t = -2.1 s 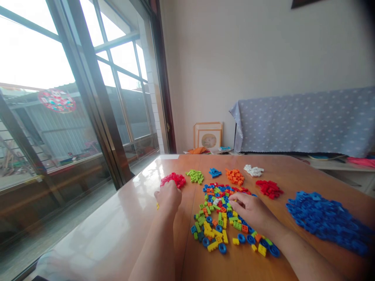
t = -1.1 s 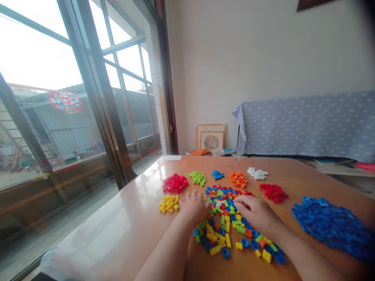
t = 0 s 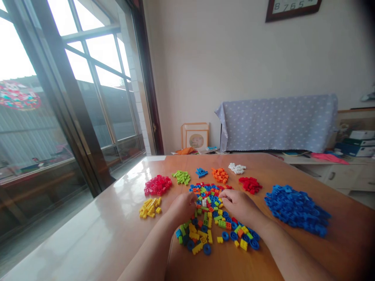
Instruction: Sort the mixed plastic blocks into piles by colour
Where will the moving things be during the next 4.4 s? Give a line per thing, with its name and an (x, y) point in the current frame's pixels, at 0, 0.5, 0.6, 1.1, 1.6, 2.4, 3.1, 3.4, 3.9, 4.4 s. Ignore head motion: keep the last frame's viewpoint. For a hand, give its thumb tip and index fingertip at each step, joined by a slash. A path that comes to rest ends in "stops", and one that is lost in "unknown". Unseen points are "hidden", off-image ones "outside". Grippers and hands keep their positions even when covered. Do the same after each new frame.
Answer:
left hand: (193, 205)/(198, 204) (192, 208)/(196, 207) (192, 208)/(196, 207) (196, 208)/(199, 207) (208, 205)/(205, 201) (190, 188)/(190, 189) (188, 188)/(188, 189) (188, 189)/(188, 189) (189, 196)/(190, 195) (186, 207)/(186, 206)
right hand: (225, 199)/(220, 201) (222, 208)/(219, 211) (222, 208)/(219, 211) (218, 206)/(217, 209) (209, 202)/(207, 204) (226, 176)/(228, 175) (231, 180)/(231, 180) (226, 188)/(226, 190) (225, 209)/(224, 210) (236, 203)/(233, 203)

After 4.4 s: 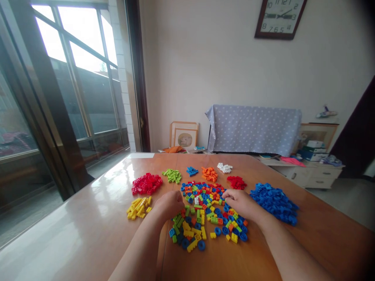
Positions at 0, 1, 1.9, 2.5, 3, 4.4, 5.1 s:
small lime green block: hidden hidden hidden (200, 201) (195, 188) hidden hidden
left hand: (180, 206)/(180, 205) (181, 208)/(182, 205) (190, 207)/(193, 208) (204, 200)/(202, 201) (199, 190)/(195, 188) (179, 185)/(179, 183) (178, 185)/(179, 183)
right hand: (227, 200)/(224, 201) (227, 200)/(224, 201) (226, 200)/(222, 201) (209, 206)/(204, 201) (212, 191)/(211, 190) (189, 202)/(188, 192) (186, 187)/(187, 183)

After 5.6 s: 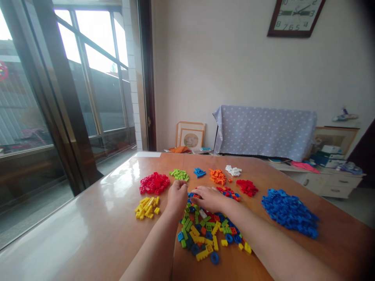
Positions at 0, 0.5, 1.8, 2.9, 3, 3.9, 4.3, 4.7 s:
left hand: (187, 187)/(187, 185) (188, 187)/(189, 186) (191, 186)/(190, 187) (193, 185)/(192, 187) stops
right hand: (193, 200)/(193, 196) (207, 187)/(206, 192) (225, 187)/(226, 193) (217, 191)/(222, 196) (218, 190)/(221, 193) (253, 183)/(254, 182) (252, 182)/(251, 181) (222, 192)/(217, 189)

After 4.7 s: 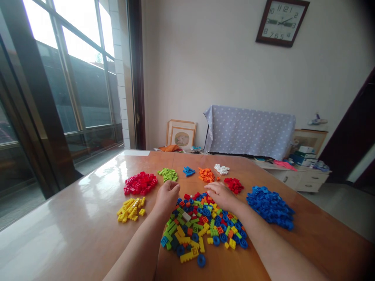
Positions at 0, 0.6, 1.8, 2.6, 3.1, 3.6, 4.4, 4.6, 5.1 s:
long red block: hidden hidden hidden hidden (202, 205) (218, 179) hidden hidden hidden
left hand: (181, 185)/(180, 188) (183, 186)/(181, 189) (184, 187)/(182, 189) (192, 195)/(190, 197) stops
right hand: (209, 191)/(205, 188) (203, 200)/(198, 198) (199, 199)/(197, 197) (207, 193)/(207, 198) (208, 210)/(208, 209) (221, 184)/(222, 187) (233, 188)/(232, 189) (231, 188)/(230, 190) (230, 188)/(228, 187)

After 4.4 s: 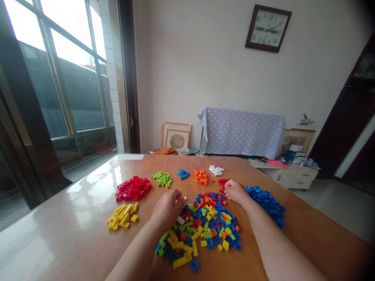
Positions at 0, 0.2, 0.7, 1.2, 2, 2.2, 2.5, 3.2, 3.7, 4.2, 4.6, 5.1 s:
right hand: (227, 189)/(226, 190) (225, 190)/(224, 191) (224, 189)/(223, 188) (237, 179)/(233, 179) (224, 187)/(223, 187) (225, 184)/(223, 183) (217, 179)/(215, 175) (213, 180)/(211, 175) (199, 175)/(195, 170) (208, 176)/(206, 173) (231, 187)/(226, 185) (224, 197)/(219, 195)

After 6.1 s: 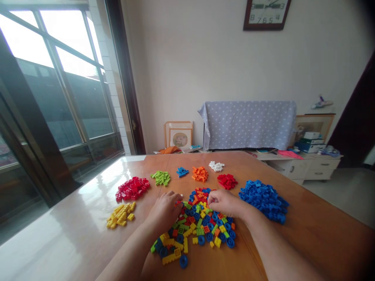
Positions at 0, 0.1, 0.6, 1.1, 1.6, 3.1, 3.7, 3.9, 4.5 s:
left hand: (182, 204)/(184, 202) (182, 205)/(184, 202) (183, 205)/(185, 203) (190, 206)/(190, 202) (192, 208)/(192, 206) (164, 183)/(164, 180) (163, 179)/(163, 178) (165, 183)/(165, 182) (181, 204)/(185, 201)
right hand: (213, 208)/(210, 207) (212, 211)/(209, 210) (211, 212)/(208, 211) (201, 200)/(203, 204) (192, 204)/(195, 209) (210, 190)/(212, 196) (212, 190)/(213, 195) (212, 191)/(213, 197) (212, 209)/(209, 211)

